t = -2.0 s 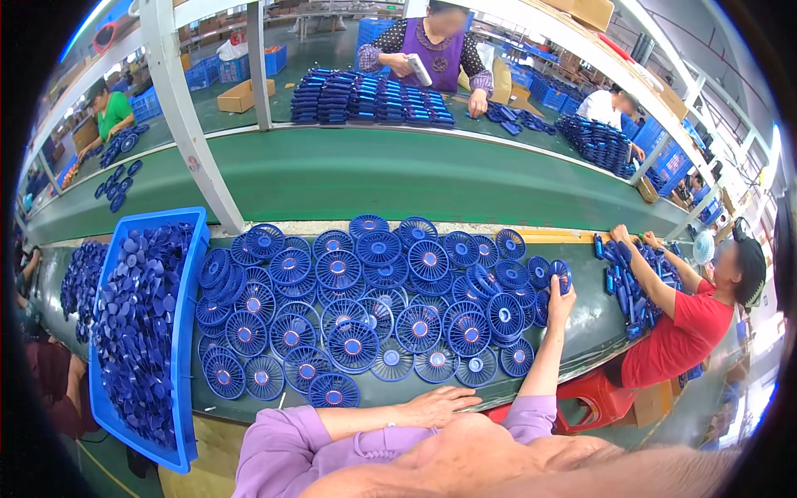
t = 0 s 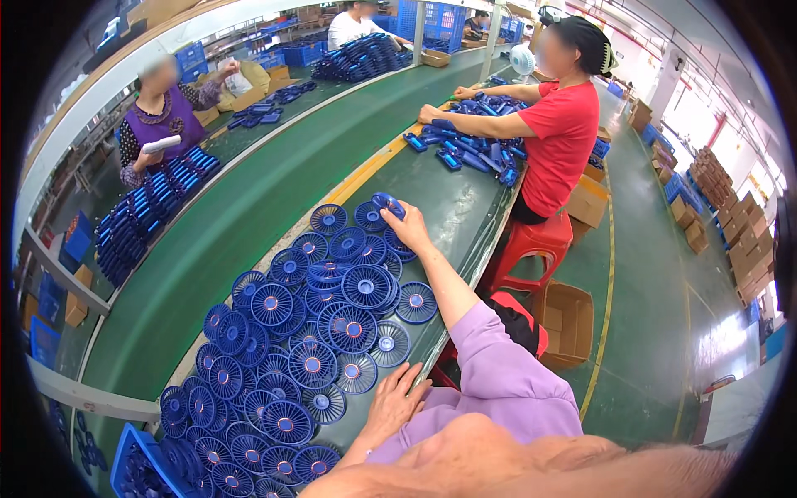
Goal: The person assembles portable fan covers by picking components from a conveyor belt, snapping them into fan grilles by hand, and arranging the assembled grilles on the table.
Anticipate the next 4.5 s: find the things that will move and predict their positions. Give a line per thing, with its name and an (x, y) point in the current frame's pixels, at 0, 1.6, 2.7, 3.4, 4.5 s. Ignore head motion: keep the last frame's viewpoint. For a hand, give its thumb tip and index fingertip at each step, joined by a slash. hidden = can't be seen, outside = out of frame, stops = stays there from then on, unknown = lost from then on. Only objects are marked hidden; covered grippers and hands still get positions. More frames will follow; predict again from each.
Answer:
blue round fan grille: (389, 205) (392, 199) (386, 202) (381, 204) (356, 217)
blue fan grille with copper ring: (318, 464) (318, 464) (318, 464) (318, 464) (338, 464)
right hand: (381, 211)/(386, 208) (382, 206)/(387, 207) (378, 208)/(382, 207) (374, 209)/(379, 207) (353, 224)/(354, 217)

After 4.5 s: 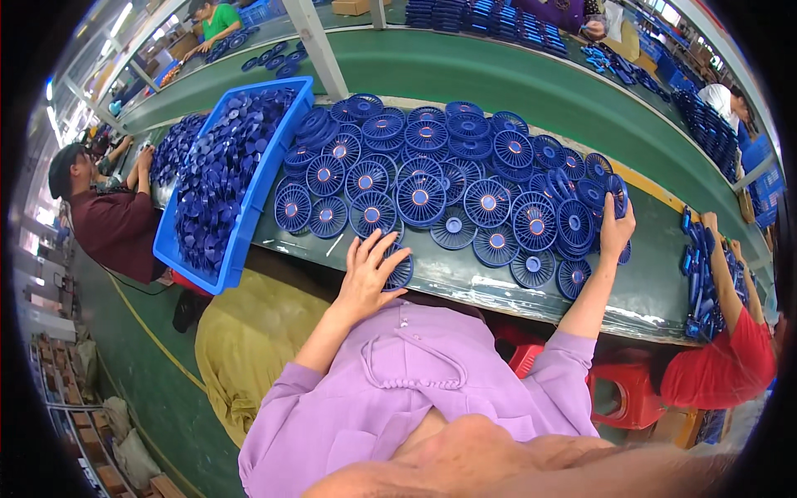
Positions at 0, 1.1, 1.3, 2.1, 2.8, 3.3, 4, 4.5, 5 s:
blue round fan grille: (615, 195) (613, 202) stops
blue fan grille with copper ring: (391, 266) (385, 152) stops
blue fan grille with copper ring: hidden hidden hidden (362, 215) (349, 113) (378, 102) (460, 156) (476, 162) (476, 162)
left hand: (402, 292)/(407, 252) (387, 166)/(389, 137) (386, 182)/(383, 147) (346, 212)/(349, 194) (347, 123)/(348, 115) (367, 119)/(377, 99) (445, 137)/(454, 124) (463, 204)/(474, 192) (485, 293)/(494, 291)
right hand: (610, 195)/(614, 193) (605, 201)/(609, 200) stops

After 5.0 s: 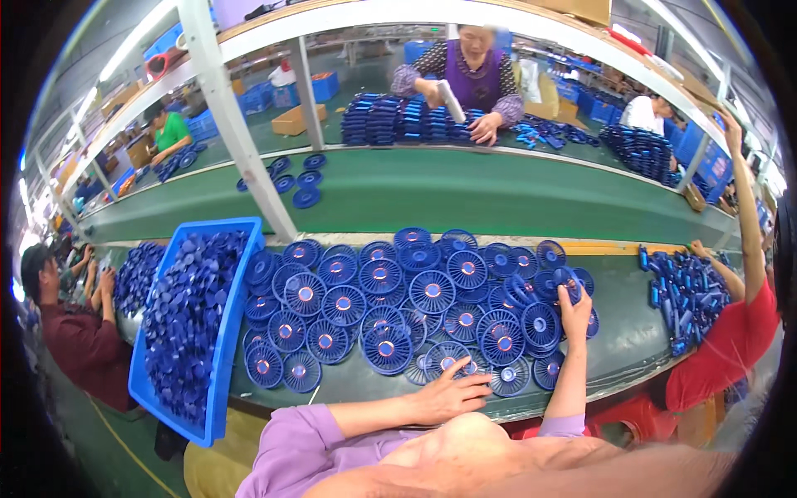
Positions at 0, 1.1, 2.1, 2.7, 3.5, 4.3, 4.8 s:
blue round fan grille: (568, 285) (576, 286) (575, 286) (576, 286) (576, 286) (575, 285) (548, 293)
right hand: (560, 287)/(564, 284) (567, 286)/(567, 286) (567, 286)/(567, 285) (568, 286)/(567, 286) (567, 287)/(567, 286) (567, 286)/(568, 285) (538, 298)/(541, 276)

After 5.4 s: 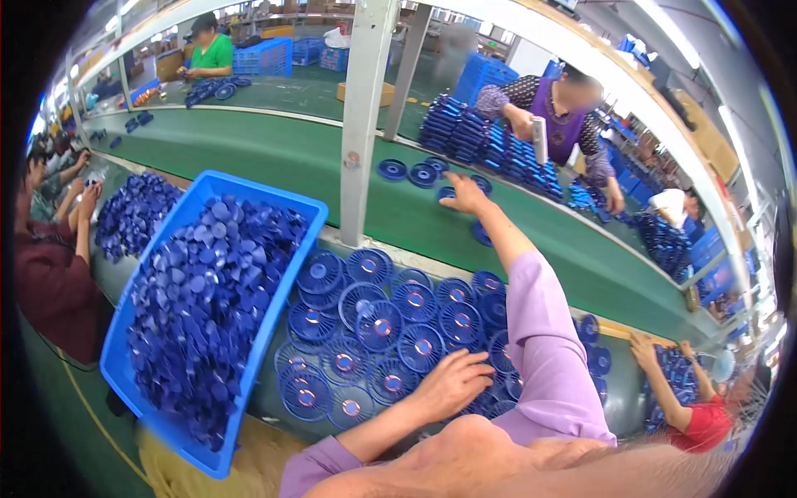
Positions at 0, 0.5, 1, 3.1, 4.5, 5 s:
blue round fan grille: (392, 169) (392, 169) (444, 146) (538, 204) (594, 322) (591, 349)
blue round fan grille: (422, 174) (426, 159) (447, 153) (538, 202) (603, 297) (605, 345)
left hand: (478, 390)/(487, 382) (458, 386)/(473, 369) (458, 391)/(467, 379) (460, 383)/(462, 371) (450, 372)/(457, 368) (438, 376)/(451, 369)
right hand: (440, 204)/(444, 173) (409, 178)/(422, 159) (419, 163)/(428, 150) (518, 213)/(534, 204) (591, 311)/(589, 297) (600, 350)/(607, 364)

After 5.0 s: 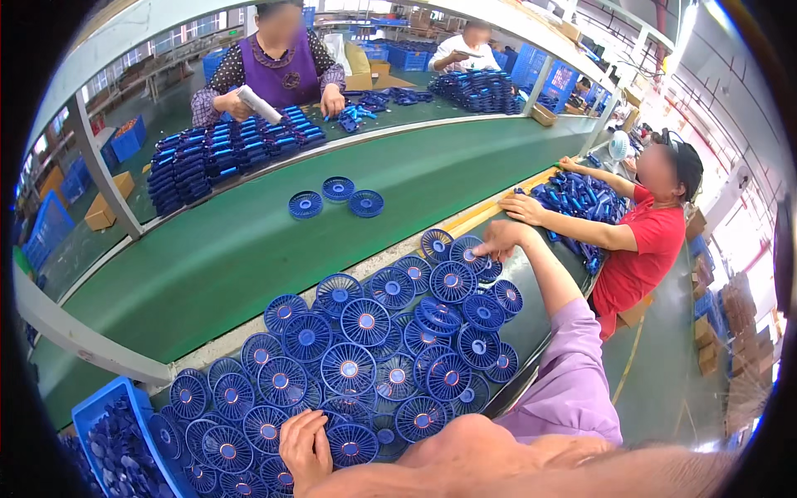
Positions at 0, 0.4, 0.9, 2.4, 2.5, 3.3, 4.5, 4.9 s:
blue round fan grille: (365, 203) (378, 202) (367, 172) (479, 281) (478, 283) (454, 342) (388, 364) (385, 365)
blue round fan grille: (337, 189) (337, 189) (337, 189) (486, 291) (486, 293) (510, 300) stops
blue round fan grille: (305, 204) (305, 204) (305, 204) (479, 308) (479, 309) (487, 317) stops
left hand: (322, 430)/(322, 420) (340, 434)/(308, 407) (329, 437)/(330, 427) (313, 421)/(317, 413) (313, 420)/(317, 412) (368, 434)/(357, 420) (364, 432)/(361, 420) (360, 431)/(359, 420)
right hand: (471, 254)/(492, 256) (370, 221)/(373, 189) (355, 180)/(371, 160) (469, 295)/(476, 256) (468, 296)/(476, 258) (449, 343)/(449, 324) (378, 367)/(368, 341) (377, 368)/(367, 352)

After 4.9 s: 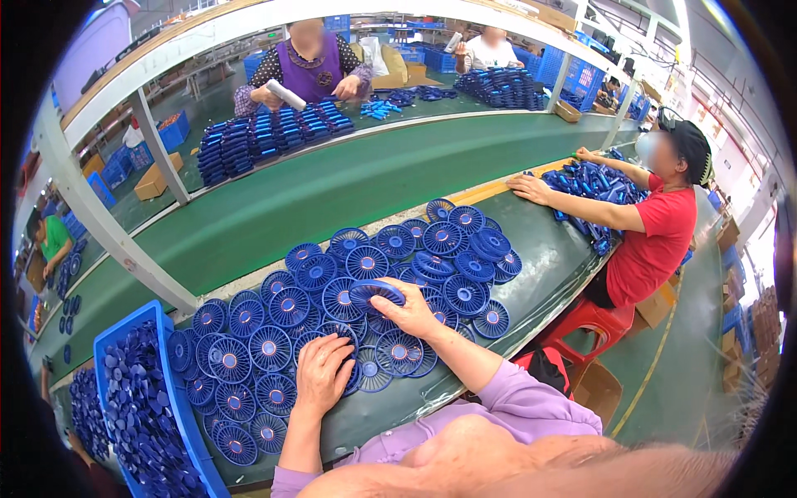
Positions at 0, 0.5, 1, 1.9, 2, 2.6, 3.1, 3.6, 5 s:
blue round fan grille: (376, 294) (377, 296) (370, 307) (329, 346) (330, 350) (342, 357) (346, 355) (354, 349) (356, 342)
left hand: (351, 363)/(351, 350) (348, 361)/(348, 349) (341, 358)/(329, 336) (334, 357)/(321, 352) (334, 357)/(322, 355) (339, 366)/(332, 356) (342, 371)/(331, 353) (354, 364)/(343, 346) (329, 370)/(347, 380)
right hand: (371, 300)/(365, 287) (372, 298)/(365, 291) (366, 314)/(356, 305) (350, 369)/(332, 320) (350, 375)/(331, 323) (349, 386)/(326, 331) (350, 385)/(329, 330) (361, 384)/(337, 323) (359, 384)/(336, 314)

